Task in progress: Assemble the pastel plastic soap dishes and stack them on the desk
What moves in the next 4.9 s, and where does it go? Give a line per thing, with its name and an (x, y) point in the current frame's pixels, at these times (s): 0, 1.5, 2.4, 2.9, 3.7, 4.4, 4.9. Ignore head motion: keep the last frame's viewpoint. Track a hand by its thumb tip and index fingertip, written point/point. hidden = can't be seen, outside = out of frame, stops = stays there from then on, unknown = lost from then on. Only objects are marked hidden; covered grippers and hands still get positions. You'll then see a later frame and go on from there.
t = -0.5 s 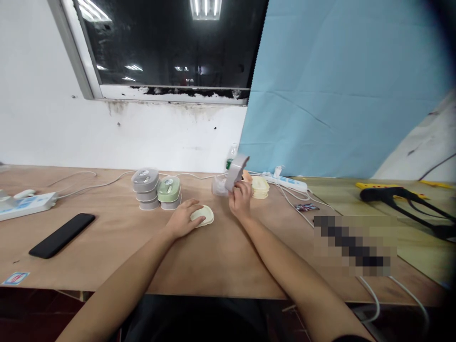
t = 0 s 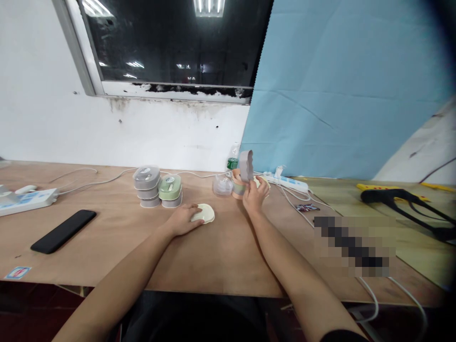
grey soap dish body: (246, 166) (241, 172) (241, 175) stops
cream soap dish tray: (204, 214) (204, 214) (204, 214) (203, 214) (205, 200) (282, 172) (263, 183)
left hand: (203, 222)/(203, 210) (203, 223)/(203, 210) (203, 227)/(201, 208) (203, 228)/(200, 206) (200, 209)/(202, 204) (175, 192)/(171, 182) (178, 198)/(173, 184)
right hand: (248, 186)/(247, 181) (246, 178)/(244, 177) (241, 180)/(239, 175) (244, 183)/(239, 177) (214, 203)/(209, 193) (284, 185)/(290, 184) (268, 185)/(276, 184)

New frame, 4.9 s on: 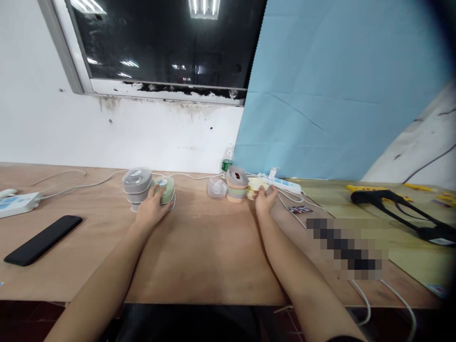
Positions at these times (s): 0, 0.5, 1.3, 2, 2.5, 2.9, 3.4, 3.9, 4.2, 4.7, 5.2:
green soap dish body: (165, 190) (167, 191) (165, 190) (191, 210) (192, 214) (193, 216) (193, 216) (193, 216) (193, 216) (193, 215) (190, 204)
clear soap dish lid: (165, 183) (167, 185) (165, 184) (194, 202) (193, 205) (192, 199) (209, 196) (211, 180) (216, 182) stops
left hand: (171, 202)/(166, 187) (172, 202)/(166, 185) (172, 201)/(157, 184) (193, 223)/(186, 196) (192, 218)/(188, 199) (191, 214)/(186, 194) (199, 223)/(195, 196) (197, 221)/(194, 200) (196, 222)/(195, 204) (197, 226)/(195, 208) (193, 212)/(189, 204)
right hand: (262, 186)/(270, 186) (255, 189)/(263, 184) (255, 188)/(259, 182) (201, 218)/(201, 203) (199, 219)/(199, 203) (201, 212)/(203, 200) (192, 220)/(192, 206) (215, 198)/(211, 188) (226, 191)/(222, 180) (223, 193)/(223, 182) (208, 204)/(203, 195)

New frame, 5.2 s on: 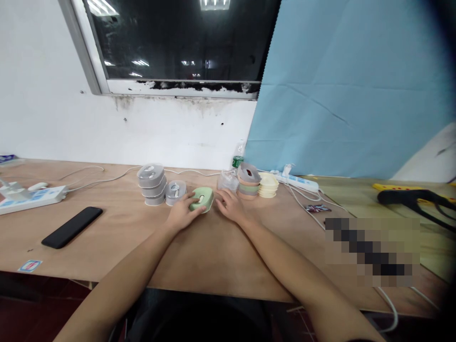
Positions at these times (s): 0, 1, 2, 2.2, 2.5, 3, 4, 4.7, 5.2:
green soap dish body: (202, 199) (205, 198) (197, 188) (199, 192) (204, 201) (204, 201) (206, 204) (207, 192) (238, 167)
cream soap dish tray: hidden (212, 215) (220, 194) (263, 171) (283, 182) (273, 179) (269, 178) (273, 178) (273, 178)
left hand: (204, 208)/(201, 200) (197, 202)/(203, 202) (192, 197)/(196, 193) (195, 200)/(198, 195) (202, 209)/(203, 201) (203, 211)/(204, 203) (204, 211)/(206, 203) (199, 205)/(204, 193) (193, 200)/(189, 188)
right hand: (219, 200)/(214, 191) (220, 197)/(219, 193) (239, 187)/(237, 188) (281, 183)/(276, 179) (304, 191)/(299, 191) (282, 184)/(287, 182) (272, 187)/(270, 183) (201, 217)/(198, 213) (241, 189)/(237, 183)

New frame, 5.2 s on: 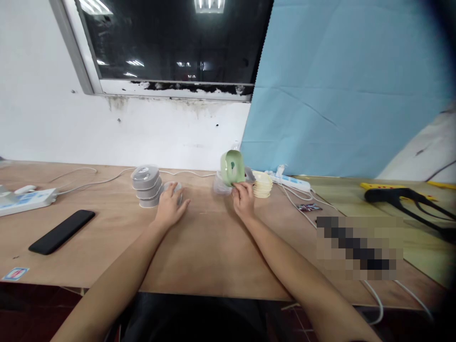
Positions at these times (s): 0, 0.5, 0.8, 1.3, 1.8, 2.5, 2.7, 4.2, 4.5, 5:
green soap dish body: (232, 167) (254, 166) (253, 166) (247, 164) (245, 168) stops
grey soap dish body: (172, 194) (180, 196) (187, 199) stops
clear soap dish lid: (172, 188) (180, 190) (187, 192) (187, 192) (187, 192) (187, 192) (186, 191) (223, 174) (224, 178) (222, 180)
left hand: (188, 201)/(184, 189) (191, 207)/(188, 197) (196, 213)/(194, 201) (196, 214)/(195, 200) (197, 215)/(195, 200) (192, 212)/(185, 193) (190, 208)/(184, 194) (191, 206)/(187, 195) (192, 211)/(186, 199) (193, 210)/(185, 198)
right hand: (236, 189)/(232, 183) (253, 183)/(253, 178) (251, 182)/(255, 175) (249, 181)/(256, 171) (251, 181)/(251, 174) (245, 186)/(247, 179) (226, 195)/(226, 187) (231, 185)/(227, 180) (232, 185)/(230, 177) (224, 192)/(223, 183)

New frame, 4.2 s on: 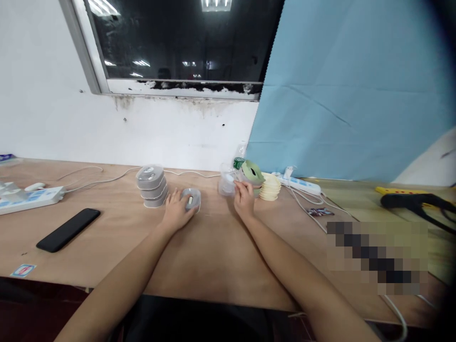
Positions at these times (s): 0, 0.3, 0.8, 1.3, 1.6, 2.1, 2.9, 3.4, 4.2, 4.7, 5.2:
grey soap dish body: (191, 199) (191, 201) (191, 201) (207, 199) (209, 200) (202, 187) (202, 193) (202, 194) (204, 195) (202, 185) (225, 165)
cream soap dish tray: hidden hidden hidden hidden hidden (210, 193) (292, 170) (278, 171) (271, 180) stops
left hand: (196, 207)/(191, 196) (196, 213)/(190, 200) (197, 212)/(190, 199) (204, 211)/(202, 200) (206, 214)/(205, 200) (200, 205)/(202, 194) (201, 209)/(201, 196) (201, 210)/(201, 198) (202, 211)/(202, 199) (199, 204)/(201, 195) (203, 211)/(204, 196)
right hand: (237, 188)/(233, 182) (238, 187)/(237, 178) (230, 194)/(228, 185) (203, 213)/(206, 214) (205, 216)/(206, 212) (211, 211)/(209, 213) (288, 190)/(286, 184) (279, 189)/(276, 184) (273, 188)/(274, 180) (203, 214)/(199, 205) (233, 186)/(233, 180)

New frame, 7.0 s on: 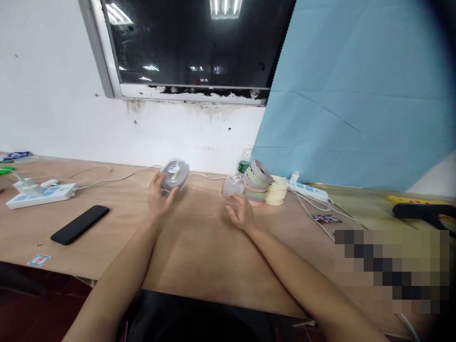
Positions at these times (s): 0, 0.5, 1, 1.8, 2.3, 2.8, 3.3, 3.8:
grey soap dish body: (175, 176) (219, 219) (215, 221) (215, 221) (215, 221) (215, 221) (213, 218) (216, 213)
clear soap dish lid: (175, 170) (218, 207) (218, 202) (217, 194) (240, 167) (236, 180) stops
left hand: (177, 189)/(166, 174) (208, 214)/(210, 207) (210, 215)/(217, 210) (206, 210)/(207, 195) (211, 217)/(212, 205) (213, 221)/(214, 209) (214, 236)/(211, 206) (213, 229)/(207, 197)
right hand: (228, 207)/(230, 195) (224, 215)/(222, 200) (221, 206)/(233, 186) (231, 203)/(233, 194) (244, 176)/(248, 169) (250, 186)/(249, 183) (218, 233)/(215, 218) (226, 217)/(222, 215)

